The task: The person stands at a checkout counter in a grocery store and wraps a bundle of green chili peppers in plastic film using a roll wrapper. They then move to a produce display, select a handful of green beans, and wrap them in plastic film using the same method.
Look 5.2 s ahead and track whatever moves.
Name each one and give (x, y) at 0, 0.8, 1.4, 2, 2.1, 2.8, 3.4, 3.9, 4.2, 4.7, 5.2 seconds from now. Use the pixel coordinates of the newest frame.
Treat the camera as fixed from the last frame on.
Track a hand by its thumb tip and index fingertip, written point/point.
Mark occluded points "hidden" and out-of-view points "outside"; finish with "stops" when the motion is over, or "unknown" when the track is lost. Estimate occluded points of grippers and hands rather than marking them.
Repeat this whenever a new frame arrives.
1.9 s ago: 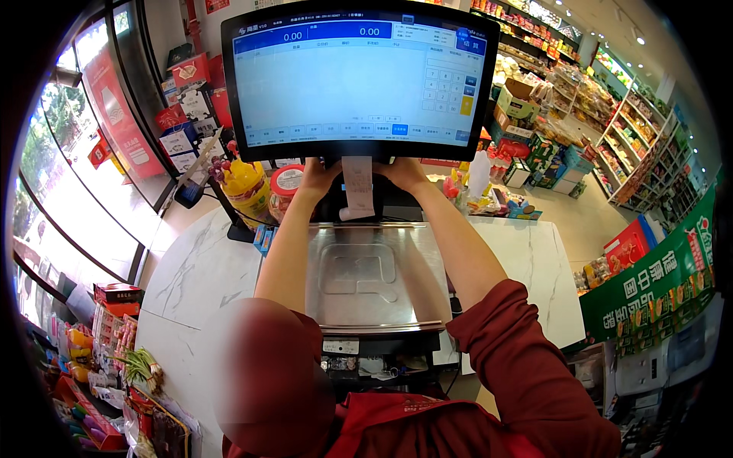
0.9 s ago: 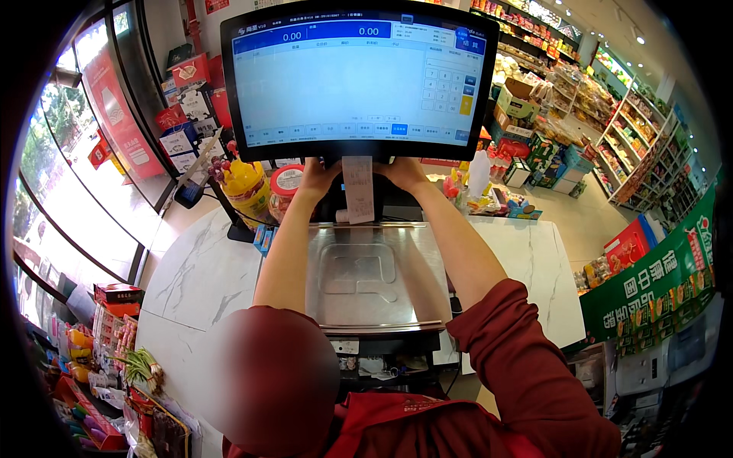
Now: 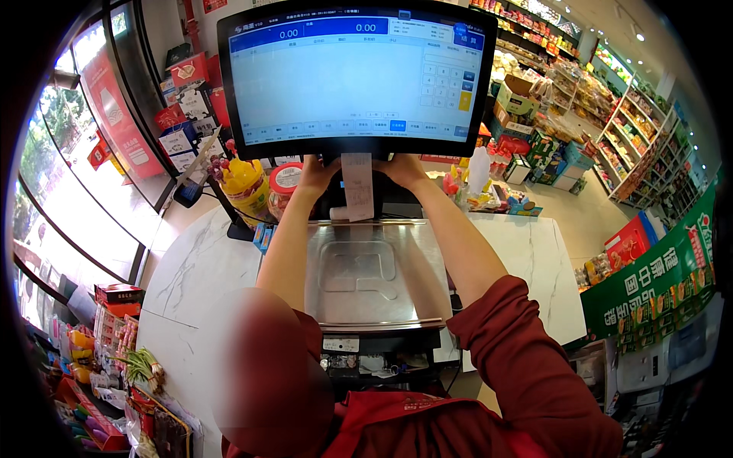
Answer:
white paper receipt strip: (359, 192) (359, 192) (359, 192) (357, 198) (356, 198) (345, 195) (368, 206) (347, 203) (352, 211) (377, 287) (529, 325)
left hand: (342, 162)/(327, 143) (344, 161)/(328, 143) (345, 160)/(329, 138) (348, 147)/(331, 127) (349, 147)/(332, 128) (339, 150)/(323, 132) (343, 157)/(325, 135) (346, 153)/(326, 134) (344, 152)/(326, 131) (348, 153)/(325, 141) (345, 137)/(336, 137)
right hand: (367, 164)/(381, 138) (368, 164)/(380, 138) (382, 161)/(394, 149) (368, 193)/(367, 199) (368, 194)/(367, 200) (351, 193)/(348, 202) (376, 192)/(383, 197) (354, 190)/(350, 199) (356, 194)/(349, 197) (389, 273)/(384, 282) (539, 315)/(530, 316)

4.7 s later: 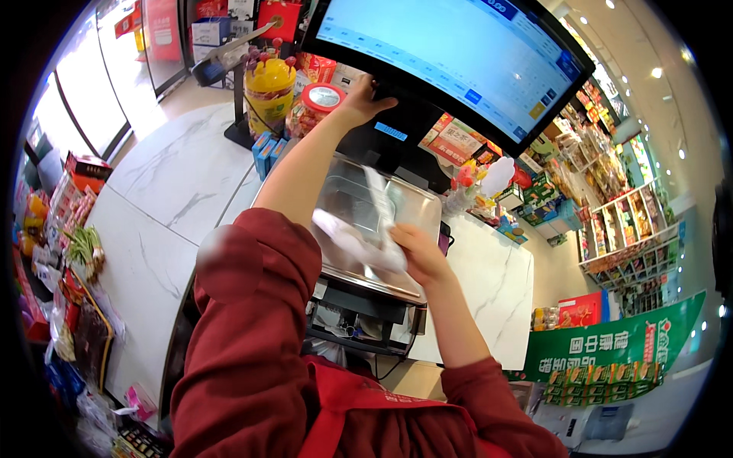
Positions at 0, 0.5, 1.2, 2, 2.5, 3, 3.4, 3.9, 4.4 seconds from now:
white paper receipt strip: (376, 238) (489, 336) (485, 331) (472, 327) (464, 334) (463, 319) (467, 302) (453, 309) (453, 309)
left hand: (394, 102)/(377, 81) (404, 85)/(392, 82) (390, 121)/(392, 94) (395, 109)/(398, 105) (384, 100)/(387, 100) (401, 86)/(403, 89) (402, 99)/(406, 99) (395, 105)/(400, 108) (401, 109)/(408, 108)
right hand: (391, 229)/(382, 237) (502, 331)/(493, 328) (498, 332)/(491, 337) (482, 328)/(475, 333) (475, 334)/(468, 340) (469, 321)/(464, 328) (484, 295)/(486, 295) (458, 241)/(464, 233) (402, 128)/(440, 110)

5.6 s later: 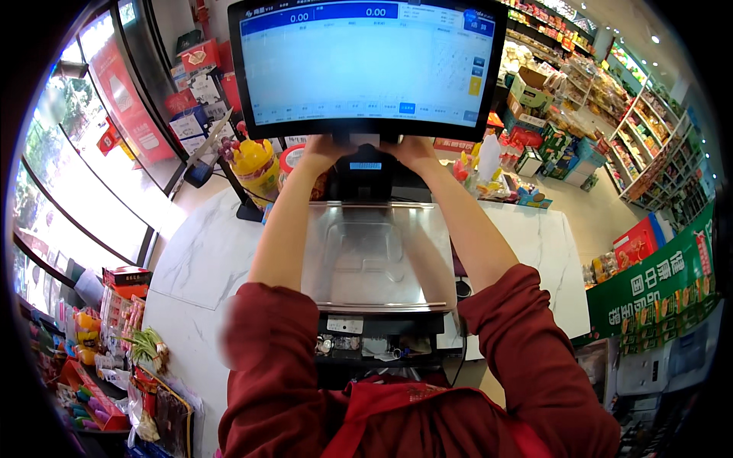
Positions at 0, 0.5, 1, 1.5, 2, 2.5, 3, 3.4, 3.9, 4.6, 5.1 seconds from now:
white paper receipt strip: (490, 302) (490, 302) (492, 296) (537, 345) (547, 403) (560, 397) hidden hidden hidden hidden hidden
left hand: (354, 145)/(343, 119) (260, 315)/(259, 307) (335, 327)/(336, 319) (406, 366)/(407, 359) (516, 377)/(517, 372) (561, 373)/(560, 370) (585, 322)/(586, 320) (574, 293)/(574, 293) (577, 298)/(578, 296) (560, 224)/(557, 215) (558, 221)/(555, 215)
right hand: (376, 144)/(392, 117) (524, 305)/(528, 308) (491, 315)/(499, 316) (531, 354)/(530, 354) (542, 407)/(538, 413) (552, 415)/(546, 420) (546, 417)/(543, 419) (620, 336)/(618, 331) (628, 313)/(631, 304) (619, 262)/(618, 264) (586, 235)/(584, 237)

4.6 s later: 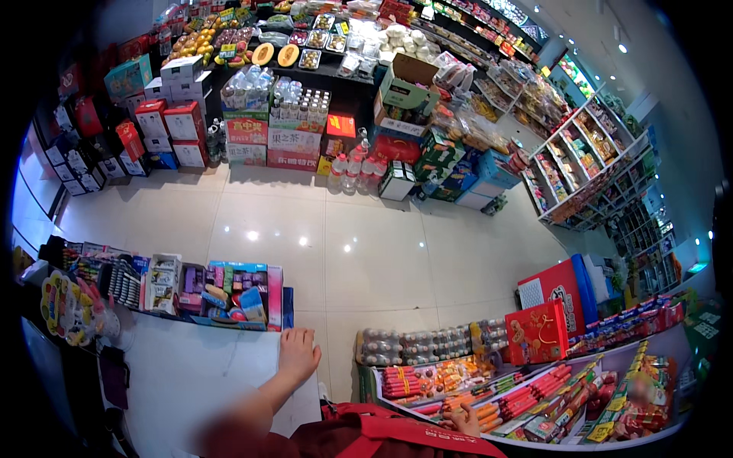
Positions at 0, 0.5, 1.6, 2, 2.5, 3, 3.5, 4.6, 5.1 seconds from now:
left hand: (317, 349)/(312, 333) (317, 341)/(312, 328) (433, 164)/(428, 162) (478, 190)/(477, 192) (500, 196)/(498, 196) (574, 223)/(574, 225) (610, 265)/(610, 264) (614, 272)/(613, 273) (608, 278)/(608, 278)
right hand: (454, 413)/(462, 404) (424, 331)/(423, 331) (465, 288)/(462, 288) (475, 267)/(472, 270) (540, 241)/(537, 244) (597, 261)/(595, 263) (602, 280)/(598, 280) (611, 267)/(613, 265) (607, 266)/(609, 264)

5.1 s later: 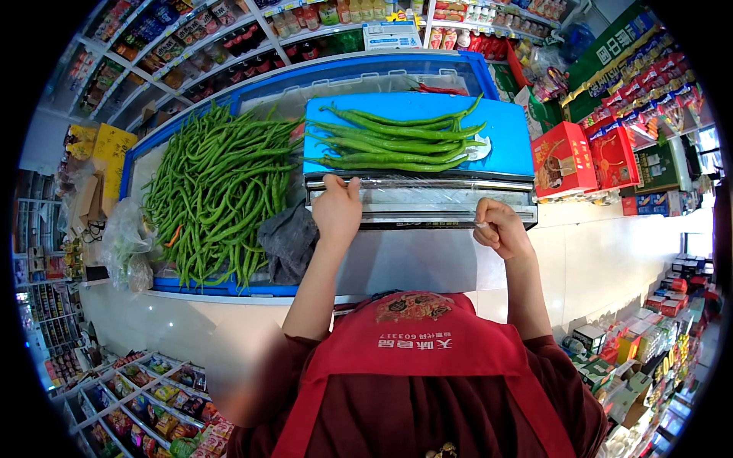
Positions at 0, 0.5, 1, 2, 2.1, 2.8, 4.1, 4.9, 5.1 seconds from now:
bundle of long green chili peppers: (395, 141) (395, 141) (395, 141) (395, 141) (395, 141) (395, 141) (407, 192) (402, 271) (403, 268)
clear plastic wrapping film: (412, 197) (402, 204) (403, 210) (402, 211) (406, 211) (403, 124) (407, 195) (404, 257) (405, 253)
left hand: (354, 182)/(340, 186) (327, 193)/(321, 194) (332, 223)/(329, 213) (335, 233)/(341, 241) (349, 215)/(358, 231) (348, 87)/(357, 92) (356, 213)/(373, 170) (369, 279)/(369, 250) (369, 278)/(370, 249)
right hand: (483, 217)/(484, 219) (478, 224)/(478, 228) (485, 228)/(484, 231) (475, 237)/(473, 240) (475, 236)/(472, 239) (450, 89)/(449, 83) (462, 210)/(449, 176) (449, 277)/(444, 261) (447, 276)/(447, 259)

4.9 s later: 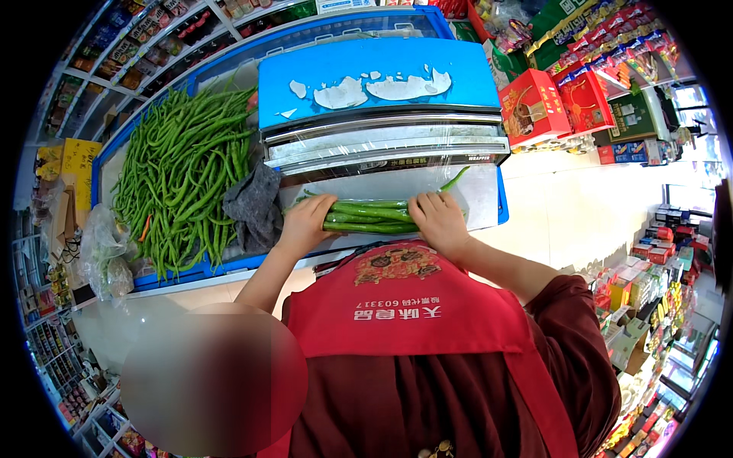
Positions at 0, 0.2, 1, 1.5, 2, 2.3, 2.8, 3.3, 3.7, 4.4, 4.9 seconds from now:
bundle of long green chili peppers: (372, 215) (373, 213) (369, 200) (374, 212) (382, 224) (380, 210) (378, 203) (376, 186) (375, 182) (365, 179) (352, 181)
clear plastic wrapping film: (372, 202) (373, 198) (374, 188) (378, 199) (382, 213) (380, 208) (378, 204) (376, 186) (375, 183) (365, 180) (350, 182)
left hand: (340, 231)/(335, 198) (340, 230)/(336, 197) (367, 205)/(371, 178) (372, 219)/(377, 195) (375, 231)/(378, 210) (375, 228)/(375, 204) (354, 220)/(359, 190) (356, 215)/(354, 179) (362, 188)/(372, 165) (328, 204)/(337, 166) (331, 193)/(338, 164)
right hand: (423, 218)/(416, 201) (422, 218)/(418, 199) (426, 219)/(417, 193) (389, 182)/(375, 163) (366, 168)/(347, 151) (380, 203)/(368, 171) (406, 214)/(399, 194) (407, 203)/(405, 177) (405, 206)/(403, 174) (413, 194)/(391, 158) (281, 167)/(274, 167)

